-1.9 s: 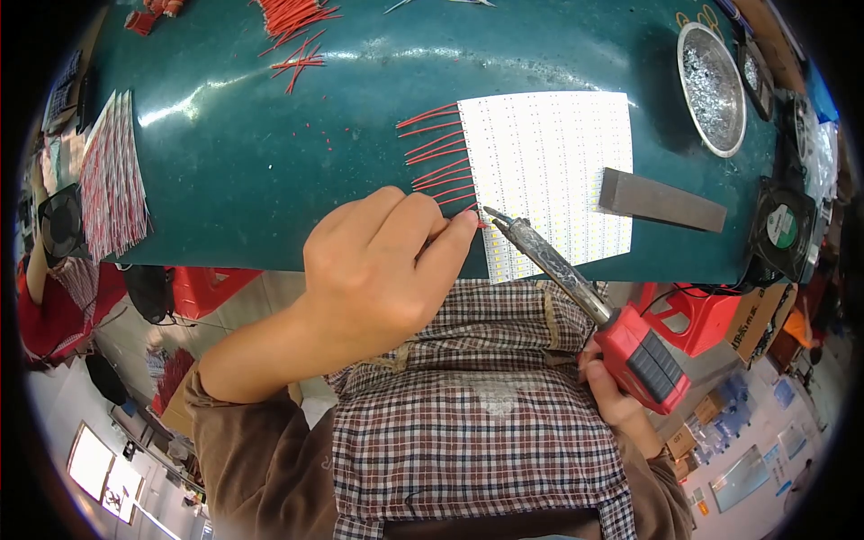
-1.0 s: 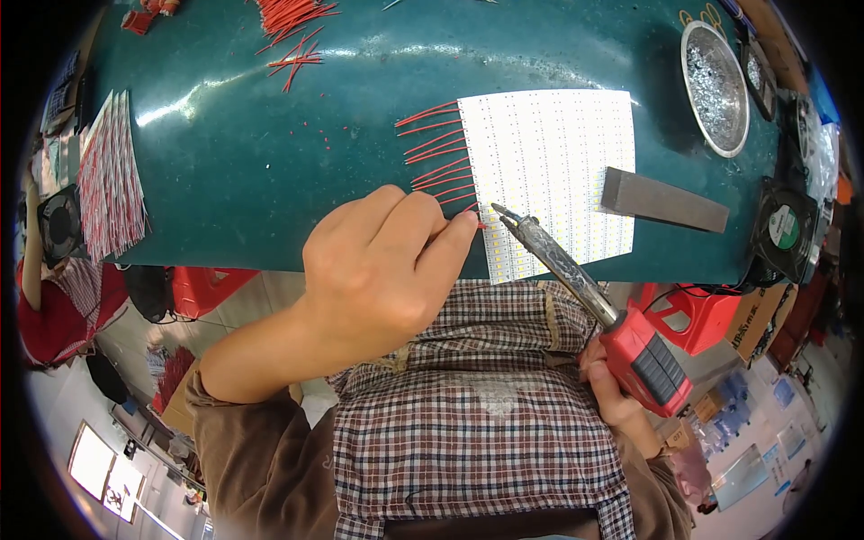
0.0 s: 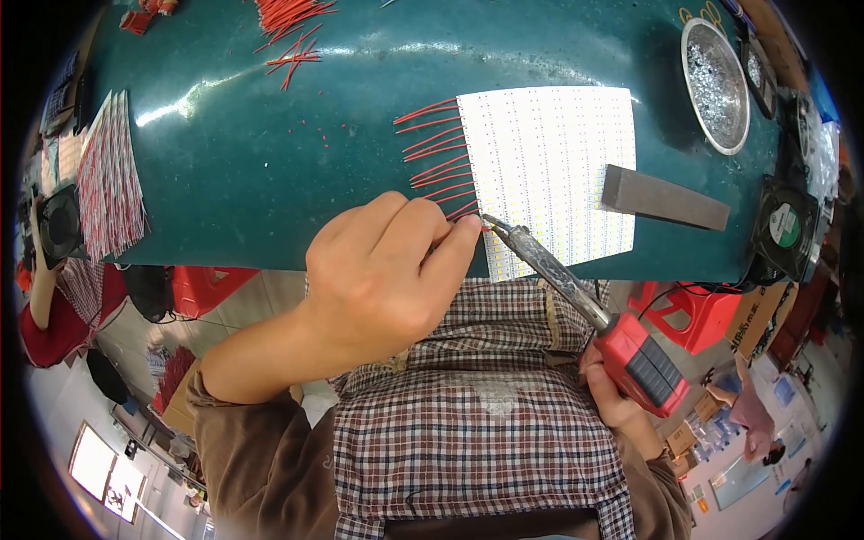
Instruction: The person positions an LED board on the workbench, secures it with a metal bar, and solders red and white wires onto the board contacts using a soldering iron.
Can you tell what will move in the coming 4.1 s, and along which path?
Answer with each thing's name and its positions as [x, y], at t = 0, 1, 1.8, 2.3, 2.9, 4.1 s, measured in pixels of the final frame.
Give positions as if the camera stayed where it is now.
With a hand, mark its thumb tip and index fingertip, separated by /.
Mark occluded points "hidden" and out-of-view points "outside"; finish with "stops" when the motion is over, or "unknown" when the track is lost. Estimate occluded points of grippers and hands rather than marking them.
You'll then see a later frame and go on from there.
red soldering iron: [610, 327] [629, 330] [611, 331] [619, 334] stops
left hand: [440, 233]/[467, 218] [435, 246]/[470, 227] [433, 247]/[466, 233] [431, 247]/[468, 231] [432, 255]/[470, 234] [441, 259]/[474, 242]

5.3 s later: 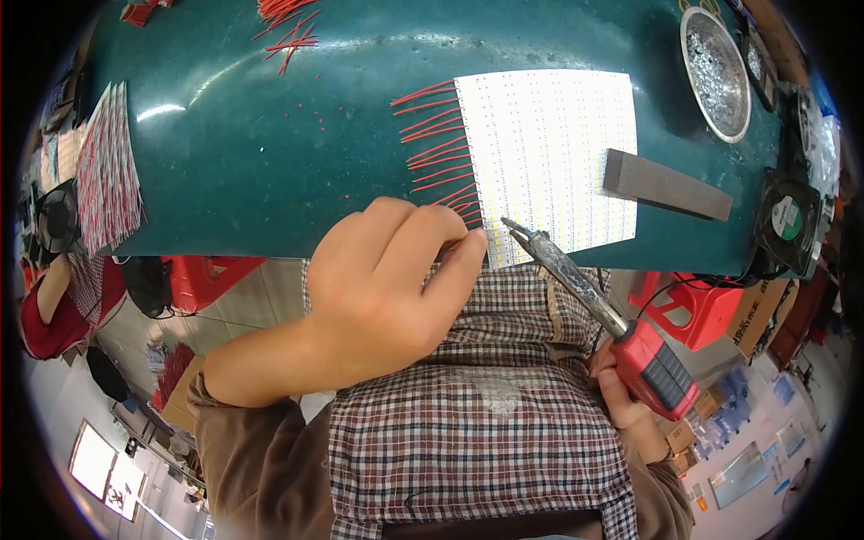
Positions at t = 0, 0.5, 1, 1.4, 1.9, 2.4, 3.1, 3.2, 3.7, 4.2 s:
small bunch of red wires: [483, 232] [479, 230] [477, 230] [476, 229] [466, 219] stops

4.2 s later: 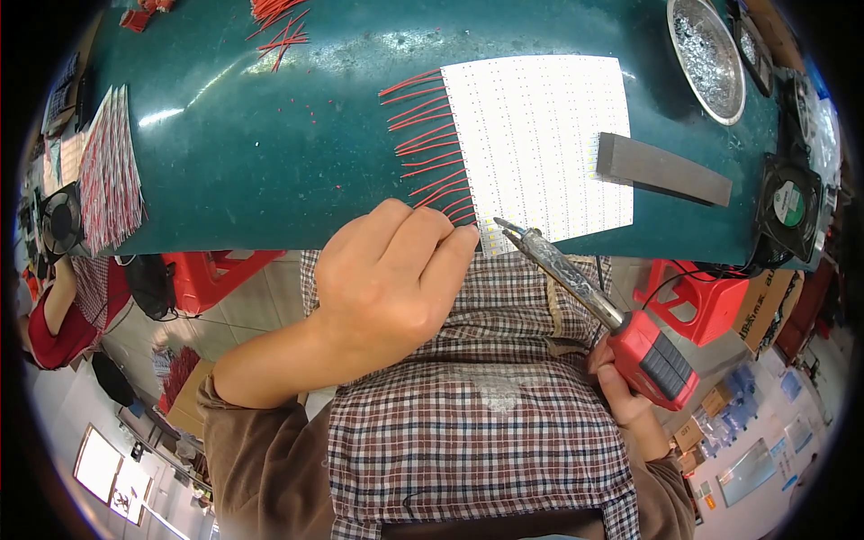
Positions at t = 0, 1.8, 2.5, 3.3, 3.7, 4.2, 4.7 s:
small bunch of red wires: [285, 42] [479, 240] [477, 236] [481, 242] stops
left hand: [445, 249]/[465, 230] [441, 262]/[472, 240] [441, 253]/[469, 237] [442, 259]/[475, 241] [442, 263]/[475, 243] stops

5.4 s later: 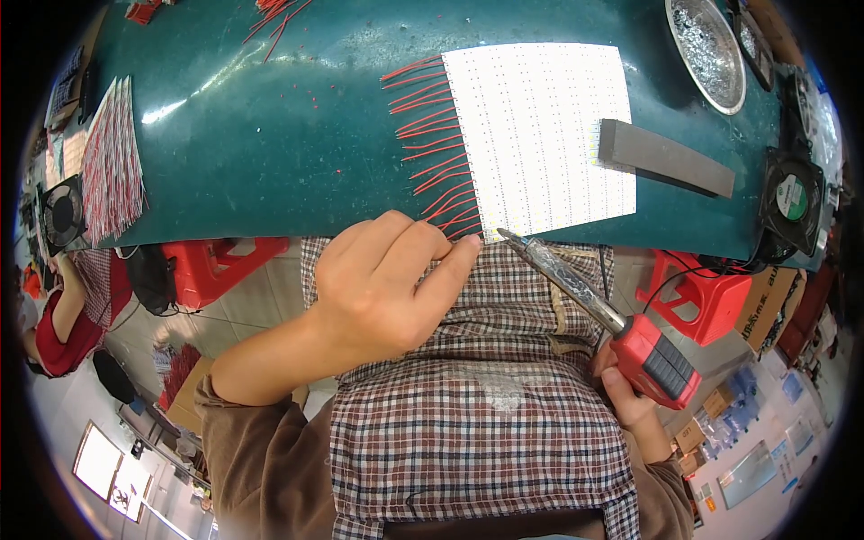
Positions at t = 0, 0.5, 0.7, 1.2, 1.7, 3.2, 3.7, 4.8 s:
red soldering iron: [624, 329] [657, 306] [657, 308] [657, 285] [656, 279] [627, 260] [635, 260] [649, 248]
small bunch of red wires: [479, 238] [443, 240] stops
small bunch of white wires: hidden hidden hidden outside [437, 45] [445, 95] [442, 97] [446, 42]
left hand: [444, 257]/[465, 243] [408, 105]/[405, 94] outside outside [413, 52]/[406, 41] [404, 124]/[430, 87] [402, 131]/[429, 89] [412, 57]/[426, 38]
right hand: [588, 381]/[593, 363] [619, 357]/[623, 348] [618, 358]/[620, 347] [625, 337]/[626, 329] [616, 331]/[619, 322] [579, 320]/[583, 296] [583, 320]/[585, 308] [598, 308]/[599, 296]

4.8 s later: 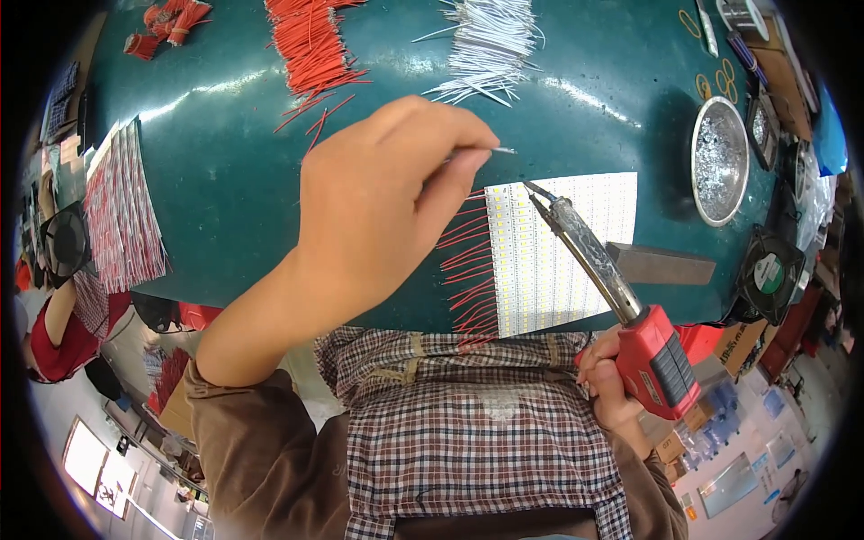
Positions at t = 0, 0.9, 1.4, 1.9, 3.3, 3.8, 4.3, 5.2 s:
red soldering iron: [635, 319] [638, 318] [640, 317] [632, 324] [621, 330] [610, 331] [606, 327] [616, 333]
small bunch of white wires: [495, 150] [454, 135] [434, 124] [472, 212] [484, 211] [482, 210] [483, 210] [487, 215]
left hand: [461, 158]/[478, 143] [426, 141]/[432, 102] [417, 135]/[416, 121] [427, 221]/[455, 205] [432, 232]/[464, 211] [442, 236]/[461, 217] [431, 233]/[467, 211] [445, 234]/[473, 217]
right hand: [587, 366]/[589, 353] [593, 365]/[591, 341] [595, 362]/[597, 345] [581, 370]/[583, 351] [573, 374]/[579, 365] [569, 377]/[574, 359] [568, 374]/[572, 354] [575, 377]/[580, 363]

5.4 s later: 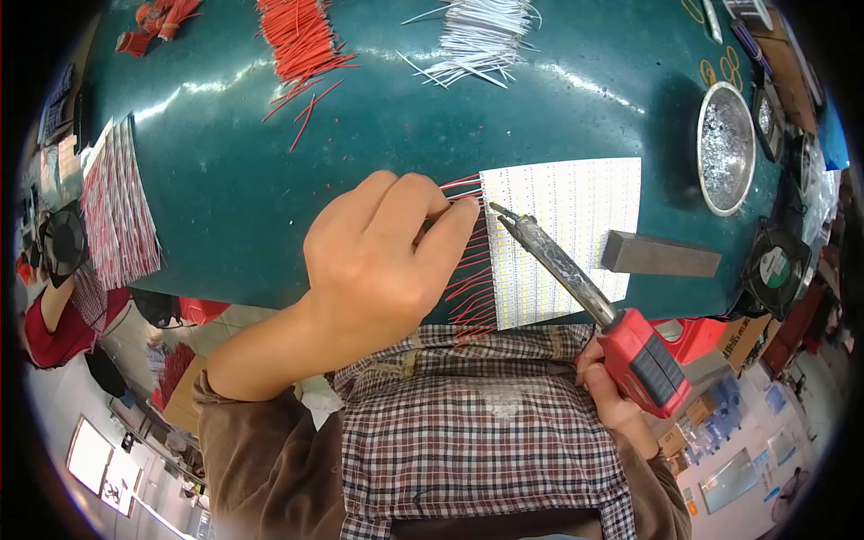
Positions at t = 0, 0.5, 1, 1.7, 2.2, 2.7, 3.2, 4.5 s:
small bunch of white wires: [478, 198] [479, 198] [480, 199] [452, 198] stops
short white wire: hidden hidden hidden [428, 79] [416, 79] [451, 143] [482, 206] [457, 212]
left hand: [437, 219]/[463, 200] [437, 221]/[465, 201] [438, 222]/[466, 203] [407, 83]/[398, 59] [398, 84]/[375, 70] [442, 190]/[452, 172] [440, 228]/[463, 209] [463, 78]/[458, 56]

